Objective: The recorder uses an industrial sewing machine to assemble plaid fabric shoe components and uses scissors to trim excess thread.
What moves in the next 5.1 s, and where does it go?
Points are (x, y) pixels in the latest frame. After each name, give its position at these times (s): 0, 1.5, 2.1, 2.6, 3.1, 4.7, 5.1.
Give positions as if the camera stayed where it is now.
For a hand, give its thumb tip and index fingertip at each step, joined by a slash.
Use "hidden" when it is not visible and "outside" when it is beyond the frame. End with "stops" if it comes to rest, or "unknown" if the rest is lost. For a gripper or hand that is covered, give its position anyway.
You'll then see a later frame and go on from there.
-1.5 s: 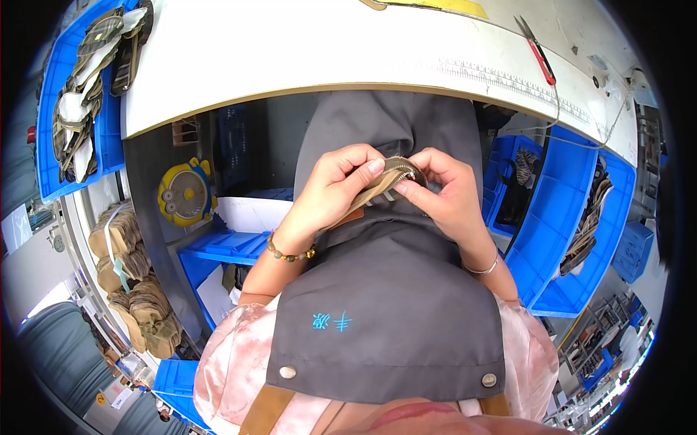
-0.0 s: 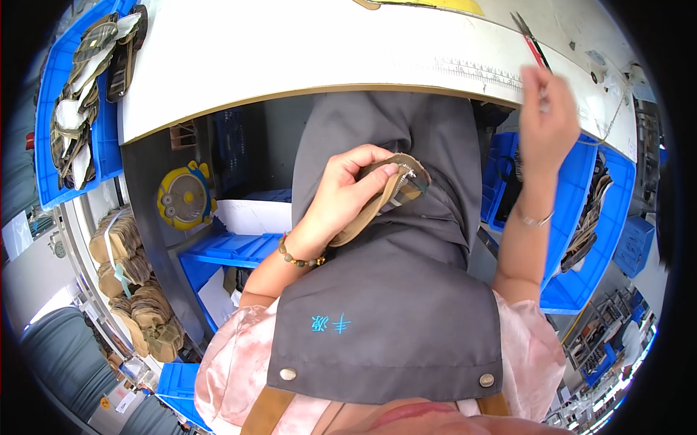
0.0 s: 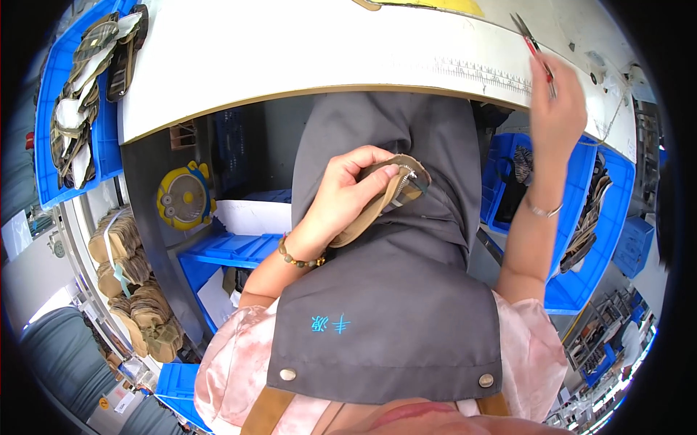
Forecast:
plaid zippered fabric piece with tan lining: (387, 194) (617, 196) hidden hidden hidden hidden hidden
plaid zippered fabric piece with tan lining: hidden hidden hidden hidden hidden (174, 18) (187, 23)
small bunch of plaid fabric pieces: hidden hidden (79, 54) (84, 54) (117, 42) hidden hidden
stack of plaid and white fabric pieces: (87, 72) (87, 72) (87, 72) (87, 72) (87, 72) (114, 33) (124, 35)
left hand: (390, 168)/(399, 167) (356, 132)/(359, 116) (190, 40)/(180, 31) (123, 44)/(122, 34) (163, 63)/(162, 40) (166, 45)/(138, 24) (174, 49)/(165, 31)
right hand: (525, 66)/(530, 58) (598, 230)/(596, 215) (463, 52)/(466, 50) (437, 37)/(441, 38) (442, 37)/(447, 39) stops

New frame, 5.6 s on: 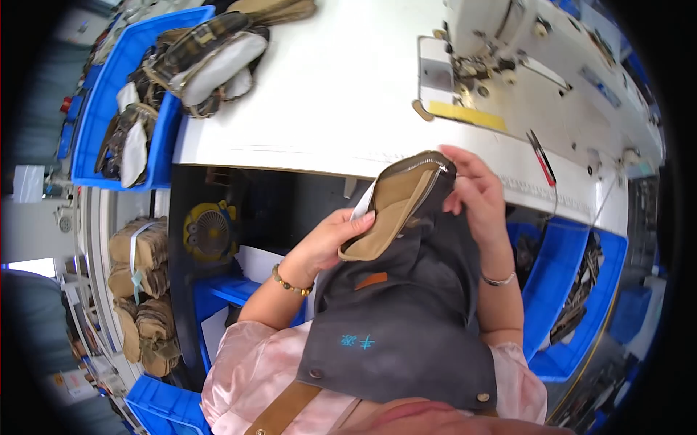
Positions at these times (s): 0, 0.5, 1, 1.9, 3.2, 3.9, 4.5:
red and black thread snips: (542, 159) (542, 159) (541, 155) (438, 225) (432, 224) stops
plaid zippered fabric piece with tan lining: (397, 204) (403, 239) (401, 240) (406, 243) stops
left hand: (368, 210)/(386, 221) (394, 238)/(401, 223) (398, 222)/(401, 215) (409, 218)/(414, 214) (402, 219)/(412, 215) (405, 220)/(413, 215) (410, 222)/(414, 217)
right hand: (450, 178)/(445, 155) (421, 221)/(423, 216) (539, 154)/(545, 147) (437, 237)/(441, 215) (430, 235)/(433, 214) stops

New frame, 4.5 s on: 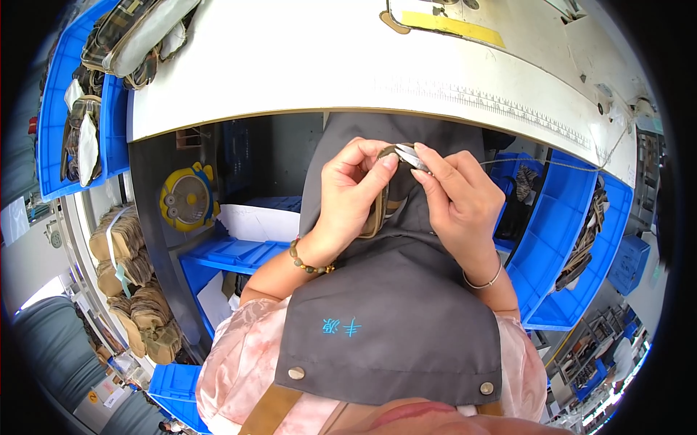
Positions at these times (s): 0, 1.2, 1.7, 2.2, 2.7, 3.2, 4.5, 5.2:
red and black thread snips: (418, 161) (408, 182) (396, 208) (400, 212) (445, 165) (465, 176) (444, 163) (431, 171)
plaid zippered fabric piece with tan lining: (390, 189) (386, 192) (382, 187) (381, 185) (394, 198) (395, 212) (405, 205) (400, 203)
left hand: (392, 158)/(397, 151) (385, 165)/(395, 154) (375, 159)/(381, 148) (380, 155)/(384, 150) (397, 179)/(396, 166) (399, 191)/(393, 178) (394, 183)/(389, 169) (388, 187)/(392, 182)
right hand: (420, 172)/(421, 147) (382, 192)/(410, 177) (381, 205)/(403, 198) (384, 205)/(403, 199) (418, 160)/(426, 164) (434, 170)/(436, 164) (421, 174)/(412, 174) (445, 181)/(439, 157)

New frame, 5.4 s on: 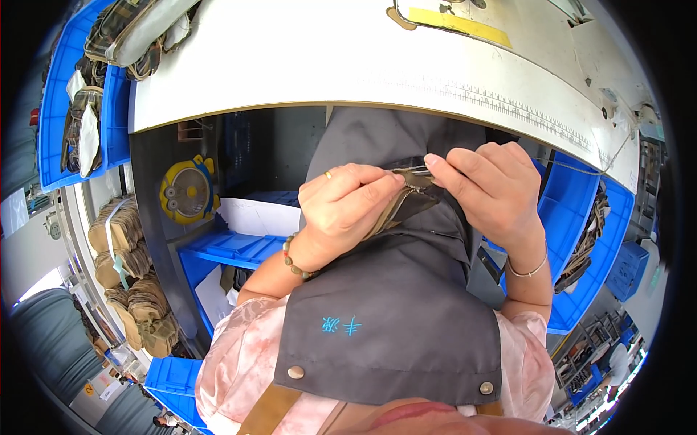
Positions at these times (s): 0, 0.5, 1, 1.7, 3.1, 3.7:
red and black thread snips: (427, 172) (419, 172) (432, 171) (448, 144) (453, 178) (450, 173)
plaid zippered fabric piece with tan lining: (403, 201) (403, 201) (406, 202) (407, 187) (394, 196) (388, 193)
left hand: (391, 182)/(395, 179) (394, 184)/(398, 179) (395, 187)/(399, 182) (387, 190)/(389, 168) (317, 136)/(335, 137) (294, 146)/(331, 138)
right hand: (455, 187)/(441, 159) (448, 185)/(436, 161) (445, 172)/(442, 154) (427, 153)/(431, 155) (429, 186)/(430, 191) (430, 182)/(429, 186)

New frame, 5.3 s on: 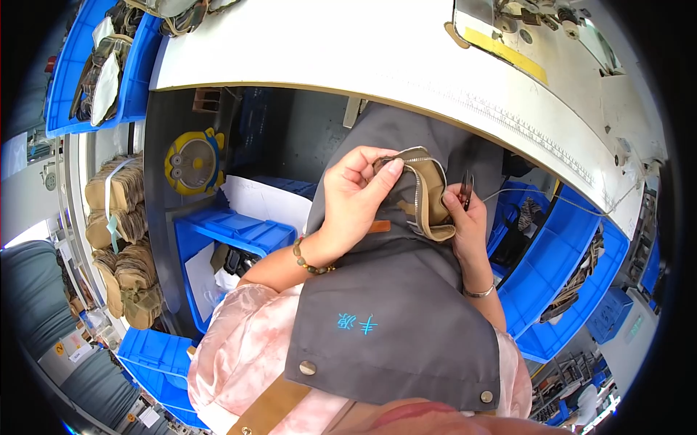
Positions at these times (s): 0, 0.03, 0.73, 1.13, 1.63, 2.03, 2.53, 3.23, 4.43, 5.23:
red and black thread snips: (466, 190) (466, 190) (475, 203) (471, 185) (472, 185) (483, 180) (575, 98) (581, 105) stops
plaid zippered fabric piece with tan lining: (419, 192) (420, 192) (392, 161) (396, 158) (399, 164) (402, 162) (388, 22) (463, 15) (459, 21) (466, 23)
left hand: (396, 164)/(397, 154) (396, 163)/(396, 153) (327, 123)/(325, 102) (429, 217)/(422, 193) (425, 211)/(419, 192) (420, 206)/(410, 185) (405, 97)/(418, 67) (451, 69)/(466, 62) (471, 39)/(470, 6) (463, 33)/(471, 10)
right hand: (445, 192)/(443, 196) (445, 192)/(443, 196) (445, 196)/(446, 204) (444, 183)/(435, 185) (444, 185)/(437, 183) (460, 175)/(455, 171) (560, 105)/(573, 95) (488, 63)/(481, 48) (492, 56)/(487, 30) (495, 57)/(486, 28)

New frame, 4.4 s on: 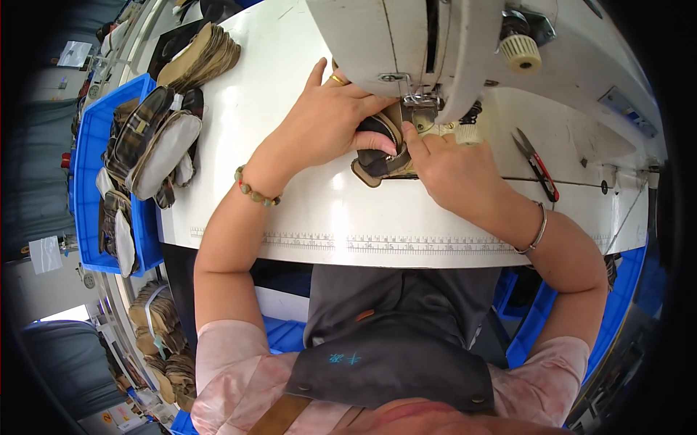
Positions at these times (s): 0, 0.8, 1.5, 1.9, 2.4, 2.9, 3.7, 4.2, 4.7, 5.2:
plaid zippered fabric piece with tan lining: (379, 133) (384, 134) (383, 125) (387, 124) (376, 121) (376, 115) (381, 116) stops
left hand: (392, 155)/(390, 100) (381, 151)/(383, 117) (383, 161)/(392, 143) (387, 160)/(392, 144) (389, 148)/(383, 139) (390, 146)/(392, 141) (392, 160)/(399, 152) (390, 165)/(401, 154) (390, 160)/(401, 157) (388, 135)/(399, 131)
right hand: (424, 155)/(411, 127) (429, 153)/(411, 123) (420, 164)/(420, 147) (422, 169)/(427, 165) (424, 164)/(429, 163) (424, 169)/(417, 155) (421, 188)/(416, 166) (416, 191)/(421, 186) (419, 192)/(412, 172) (420, 165)/(410, 140)

